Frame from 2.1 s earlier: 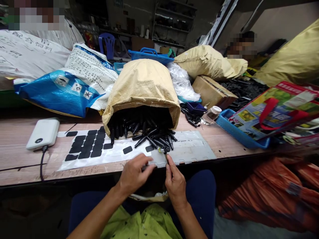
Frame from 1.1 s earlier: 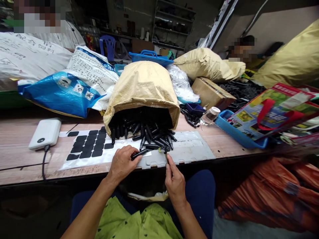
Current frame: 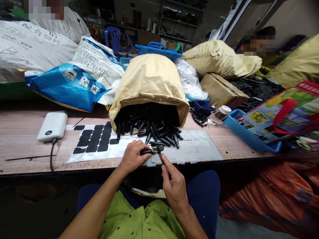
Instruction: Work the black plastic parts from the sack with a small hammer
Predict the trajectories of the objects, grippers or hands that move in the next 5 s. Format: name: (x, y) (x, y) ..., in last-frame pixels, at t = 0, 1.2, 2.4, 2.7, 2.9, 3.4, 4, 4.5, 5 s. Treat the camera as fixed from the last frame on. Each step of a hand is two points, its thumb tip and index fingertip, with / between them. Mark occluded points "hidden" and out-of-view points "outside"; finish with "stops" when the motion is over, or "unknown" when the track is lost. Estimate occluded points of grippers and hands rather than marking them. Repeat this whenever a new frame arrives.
small hammer: (160, 153) (170, 153) (171, 153) (160, 153) (160, 154) (162, 152) (164, 151) (166, 151) (171, 153)
right hand: (164, 167)/(162, 154) (173, 165)/(172, 154) (173, 165)/(172, 153) (165, 167)/(162, 154) (166, 169)/(163, 156) (168, 167)/(165, 153) (169, 167)/(166, 153) (172, 165)/(169, 152) (175, 163)/(173, 153)

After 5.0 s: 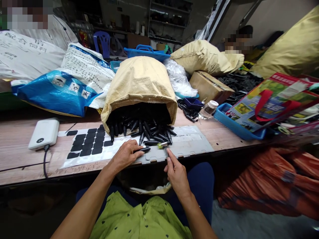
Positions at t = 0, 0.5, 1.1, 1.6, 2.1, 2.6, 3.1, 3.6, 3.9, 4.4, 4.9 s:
small hammer: (164, 149) (164, 149) (164, 148) (164, 148) (164, 148) (159, 147) (148, 149) (161, 146) (164, 145) stops
black plastic part: (143, 150) (154, 173) hidden hidden hidden hidden hidden hidden hidden hidden hidden
black plastic part: (151, 143) (151, 143) (151, 143) (151, 144) (151, 145) (143, 148) (140, 149) (142, 150) (144, 151) (144, 156) hidden
left hand: (143, 151)/(146, 149) (152, 173)/(154, 177) (153, 158)/(155, 155) (147, 146)/(146, 146) (152, 147)/(150, 142) (143, 150)/(143, 146) (143, 150)/(144, 146) (143, 150)/(143, 148) (142, 151)/(144, 151) (144, 157)/(144, 158) (149, 177)/(150, 175)
right hand: (168, 158)/(167, 149) (169, 157)/(167, 149) (169, 158)/(167, 149) (169, 159)/(167, 149) (168, 158)/(167, 148) (163, 159)/(162, 149) (156, 161)/(152, 150) (167, 156)/(164, 147) (168, 157)/(167, 148) stops

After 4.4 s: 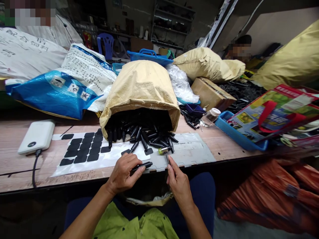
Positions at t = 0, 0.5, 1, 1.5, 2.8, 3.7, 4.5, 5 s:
small hammer: (165, 155) (165, 155) (165, 154) (166, 155) (144, 153) (146, 153) (163, 154) (162, 155)
black plastic part: (134, 147) (134, 147) (134, 147) (133, 154) (134, 154) (134, 154) (135, 153) (149, 175)
left hand: (143, 167)/(143, 168) (147, 187)/(148, 184) (149, 178)/(151, 176) (135, 154)/(132, 152) (139, 156)/(138, 152) (140, 156)/(138, 152) (140, 153)/(137, 154) (147, 174)/(148, 178)
right hand: (170, 166)/(168, 156) (170, 166)/(168, 157) (170, 166)/(168, 156) (169, 166)/(168, 156) (150, 168)/(148, 155) (152, 168)/(149, 155) (165, 168)/(165, 158) (165, 168)/(165, 158)

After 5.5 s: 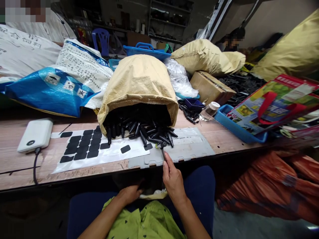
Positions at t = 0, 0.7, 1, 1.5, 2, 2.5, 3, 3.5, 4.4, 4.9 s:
small hammer: (162, 150) (162, 149) (162, 149) (162, 149) (162, 150) (162, 149) (148, 152) (147, 152) (164, 149) (163, 149)
black plastic part: hidden hidden hidden (133, 133) (139, 150) (139, 151) (137, 152) (137, 152) (142, 155) hidden
right hand: (165, 163)/(164, 153) (165, 162)/(164, 152) (165, 162)/(164, 153) (165, 163)/(165, 152) (165, 162)/(164, 152) (165, 162)/(165, 152) (155, 170)/(153, 155) (155, 169)/(152, 155) (166, 162)/(166, 152) (166, 162)/(167, 151)

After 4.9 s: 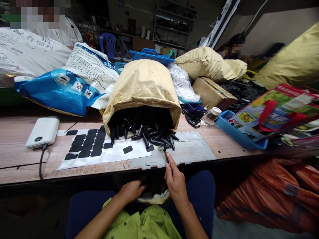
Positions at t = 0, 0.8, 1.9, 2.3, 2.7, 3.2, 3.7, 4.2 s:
small hammer: (164, 151) (164, 151) (165, 151) (154, 153) (147, 154) (150, 154) (166, 152) (167, 152)
black plastic part: hidden (139, 133) (145, 153) (142, 153) (141, 152) (140, 154) (145, 153) hidden
left hand: (144, 188)/(146, 180) (143, 135)/(137, 136) (142, 156)/(143, 152) (143, 156)/(143, 151) (143, 155)/(143, 151) (143, 155)/(143, 152) (144, 157)/(144, 154) (145, 189)/(145, 182)
right hand: (168, 164)/(168, 154) (168, 164)/(168, 154) (167, 165)/(168, 154) (159, 169)/(159, 155) (153, 170)/(151, 155) (157, 171)/(155, 157) (169, 165)/(169, 154) (169, 165)/(169, 154)

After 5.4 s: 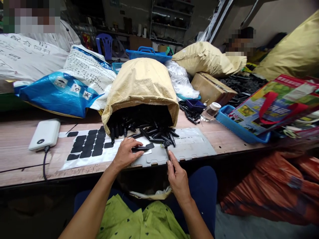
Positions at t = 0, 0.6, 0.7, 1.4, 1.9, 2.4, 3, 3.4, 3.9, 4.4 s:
small hammer: (166, 149) (149, 149) (147, 148) (160, 149) (166, 149) (166, 149) (166, 149) (166, 149) (166, 149) (151, 149)
black plastic part: (141, 149) (139, 149) (139, 149) (140, 148) (143, 147) (156, 190) hidden hidden hidden hidden
black plastic part: (157, 141) (157, 141) (157, 141) (157, 141) (157, 141) (157, 141) (157, 141) (156, 142) (143, 149) (142, 149)
left hand: (143, 150)/(143, 146) (142, 151)/(144, 146) (142, 151)/(144, 147) (142, 151)/(143, 147) (141, 151)/(141, 147) (155, 191)/(158, 186) (159, 163)/(161, 160) (154, 144)/(154, 142) (144, 150)/(144, 146) (143, 151)/(144, 147)
right hand: (169, 162)/(169, 151) (154, 164)/(153, 151) (152, 164)/(150, 150) (164, 163)/(163, 151) (169, 162)/(169, 152) (169, 162)/(169, 152) (169, 163)/(169, 152) (169, 163)/(168, 152) (169, 162)/(169, 152) (157, 164)/(155, 151)

